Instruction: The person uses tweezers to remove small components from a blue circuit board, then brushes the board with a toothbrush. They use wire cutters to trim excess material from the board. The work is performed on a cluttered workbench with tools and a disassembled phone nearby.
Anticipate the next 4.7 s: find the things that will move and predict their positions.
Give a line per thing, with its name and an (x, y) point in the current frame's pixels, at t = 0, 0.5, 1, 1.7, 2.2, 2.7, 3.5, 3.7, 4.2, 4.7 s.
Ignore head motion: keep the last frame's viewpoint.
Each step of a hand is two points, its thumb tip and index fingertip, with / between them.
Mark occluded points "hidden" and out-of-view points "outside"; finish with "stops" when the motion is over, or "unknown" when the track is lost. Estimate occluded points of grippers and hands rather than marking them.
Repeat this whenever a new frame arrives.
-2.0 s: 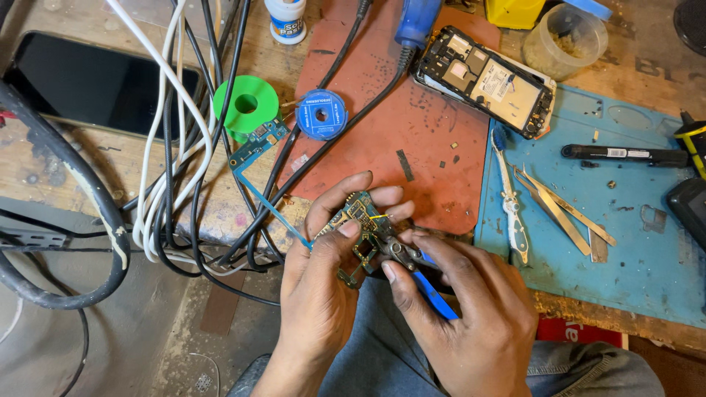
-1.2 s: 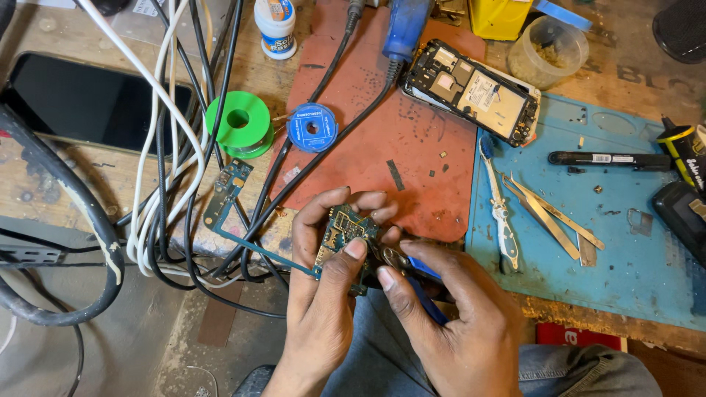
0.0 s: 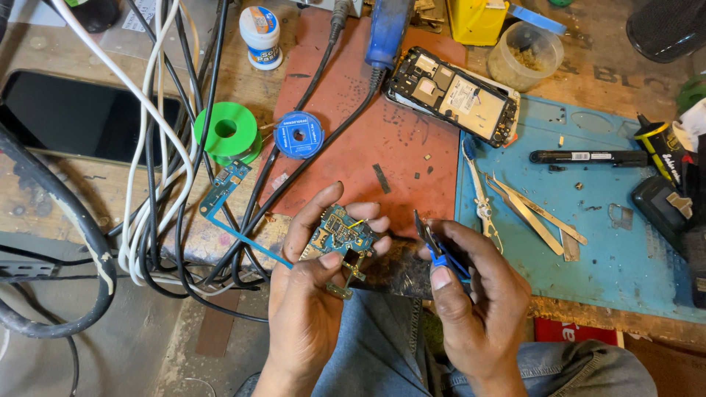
blue circuit board: (339, 240) (338, 241) (338, 242) (337, 242) (346, 245) (348, 249) (349, 253) (347, 251) (348, 264) (353, 274)
blue-handled wire cutters: (443, 259) (436, 268) (434, 269) (405, 286) (405, 282) (399, 283) (426, 286) (422, 286) (431, 301) (428, 298)
left hand: (332, 260)/(338, 191) (330, 262)/(337, 192) (331, 264)/(336, 192) (333, 270)/(337, 190) (343, 268)/(341, 193) (360, 281)/(344, 201) (338, 274)/(358, 210) (334, 270)/(354, 206) (308, 250)/(370, 215) (297, 245)/(385, 227)
right hand: (440, 270)/(444, 228) (428, 272)/(443, 233) (425, 275)/(441, 235) (393, 289)/(411, 247) (397, 284)/(404, 247) (394, 288)/(401, 250) (427, 294)/(419, 265) (413, 299)/(415, 264) (422, 309)/(425, 277) (426, 306)/(428, 284)

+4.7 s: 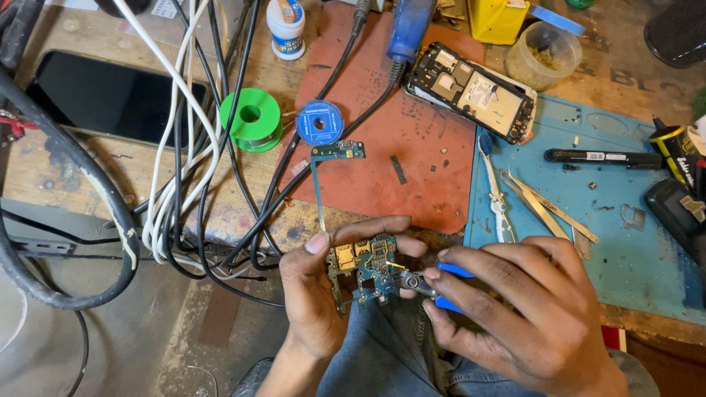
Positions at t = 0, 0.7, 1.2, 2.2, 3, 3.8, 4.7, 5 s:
blue circuit board: (364, 265) (373, 267) (377, 268) (360, 246) (361, 251) (364, 251) (366, 271) (368, 270)
blue-handled wire cutters: (439, 290) (441, 280) (438, 283) (420, 282) (417, 287) (423, 282) (449, 305) (447, 298)
left hand: (311, 234)/(397, 220) (338, 243)/(403, 225) (347, 245)/(404, 231) (369, 274)/(338, 195) (373, 280)/(345, 214) (369, 284)/(354, 200) (342, 274)/(391, 220) (341, 277)/(391, 219)
right hand: (436, 299)/(440, 276) (449, 308)/(441, 277) (453, 305)/(442, 276) (402, 284)/(427, 248) (395, 286)/(417, 256) (403, 282)/(423, 252) (437, 315)/(437, 284) (440, 311)/(436, 284)

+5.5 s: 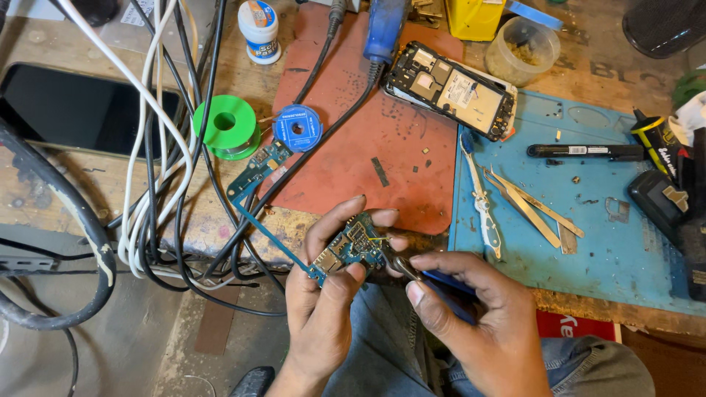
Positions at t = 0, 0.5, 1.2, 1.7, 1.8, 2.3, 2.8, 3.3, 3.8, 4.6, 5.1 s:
blue-handled wire cutters: (429, 282) (418, 284) (420, 281) (417, 282) (417, 282) (427, 281) (435, 283) (424, 280) (423, 280) (425, 279) (447, 282)
left hand: (353, 265)/(355, 204) (351, 261)/(352, 202) (351, 261)/(349, 200) (351, 263)/(353, 204) (352, 265)/(354, 206) (356, 265)/(360, 208) (352, 269)/(370, 215) (346, 258)/(361, 204) (361, 262)/(368, 208) (349, 269)/(373, 214) (355, 255)/(369, 204)
right hand: (416, 291)/(421, 264) (404, 284)/(423, 252) (404, 282)/(423, 249) (402, 281)/(419, 251) (402, 280)/(419, 251) (411, 286)/(428, 256) (429, 293)/(426, 267) (409, 284)/(425, 248) (408, 283)/(426, 250) (441, 281)/(424, 269) (426, 289)/(444, 255)

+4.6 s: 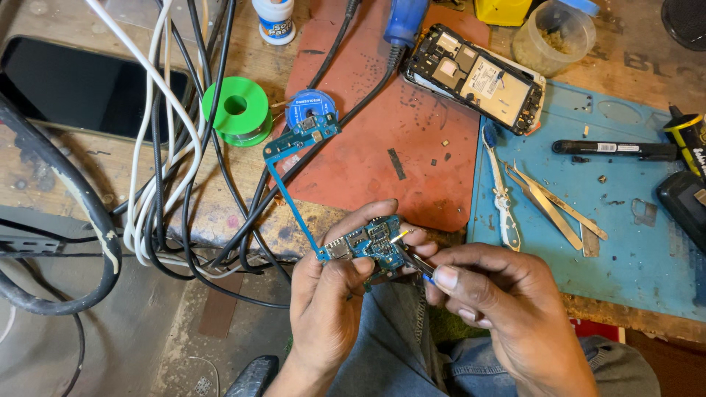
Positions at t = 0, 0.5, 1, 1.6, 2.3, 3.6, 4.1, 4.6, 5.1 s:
blue-handled wire cutters: (435, 275) (460, 280) (442, 277) (446, 271) (441, 270) (450, 267) (449, 274) (438, 269) (444, 266)
left hand: (359, 262)/(386, 206) (366, 248)/(381, 196) (374, 261)/(393, 203) (383, 248)/(393, 206) (382, 247)/(387, 202) (381, 253)/(397, 214) (382, 249)/(390, 206) (384, 248)/(390, 205) (380, 253)/(395, 215)
right hand: (452, 277)/(434, 264) (438, 286)/(458, 251) (423, 276)/(444, 244) (433, 275)/(441, 248) (424, 271)/(448, 241) (443, 272)/(441, 250) (433, 276)/(449, 243) (417, 259)/(439, 234) (430, 270)/(441, 239)

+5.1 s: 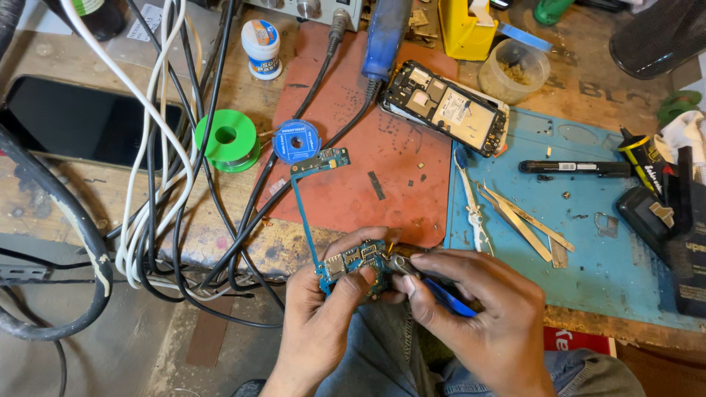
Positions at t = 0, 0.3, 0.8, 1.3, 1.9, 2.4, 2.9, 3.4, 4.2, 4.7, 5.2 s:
blue circuit board: (354, 262) (357, 264) (356, 260) (356, 259) (357, 262) (360, 268) (368, 266) (365, 266) (361, 287) stops
blue-handled wire cutters: (427, 282) (434, 276) (430, 286) (421, 290) (426, 282) (437, 275) (443, 277) (447, 275) (422, 294) stops
left hand: (366, 271)/(380, 235) (368, 271)/(386, 235) (369, 271)/(383, 232) (369, 268)/(379, 231) (368, 273)/(383, 235) (363, 282)/(390, 243) (370, 278)/(395, 245) (371, 273)/(393, 231) (328, 249)/(397, 224) (330, 251)/(397, 228) (330, 253)/(387, 220)
right hand: (414, 286)/(423, 256) (430, 279)/(423, 263) (416, 291)/(431, 258) (407, 288)/(425, 258) (409, 275)/(427, 257) (424, 276)/(429, 267) (431, 282)/(438, 253) (433, 283)/(433, 257) (411, 303)/(416, 278) (407, 305)/(414, 277) (406, 303)/(414, 273)

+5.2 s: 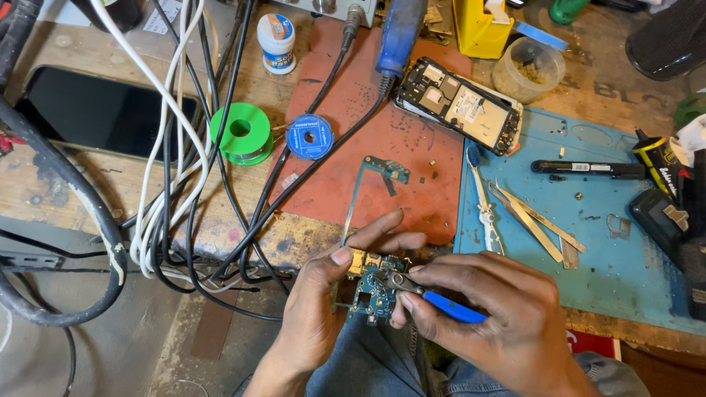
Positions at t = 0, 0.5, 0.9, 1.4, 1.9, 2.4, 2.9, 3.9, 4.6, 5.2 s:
blue circuit board: (371, 282) (374, 278) (372, 277) (373, 278) (375, 284) (376, 287) (374, 287) (375, 290) (386, 267) (443, 180)
blue-handled wire cutters: (429, 294) (484, 252) (458, 297) (519, 338) (458, 316) (435, 290) (434, 290) (448, 296) (446, 295) (494, 225)
left hand: (340, 248)/(396, 217) (338, 248)/(389, 211) (338, 248)/(393, 211) (337, 247)/(391, 210) (341, 252)/(397, 220) (347, 256)/(405, 226) (347, 256)/(403, 225) (351, 257)/(401, 219) (380, 278)/(395, 221) (365, 262)/(361, 189)
right hand: (414, 300)/(423, 270) (484, 262)/(476, 245) (443, 302)/(457, 268) (503, 334)/(516, 306) (442, 314)/(456, 294) (426, 301)/(432, 275) (424, 301)/(430, 275) (432, 305)/(436, 275) (433, 288)/(449, 267) (480, 218)/(506, 206)

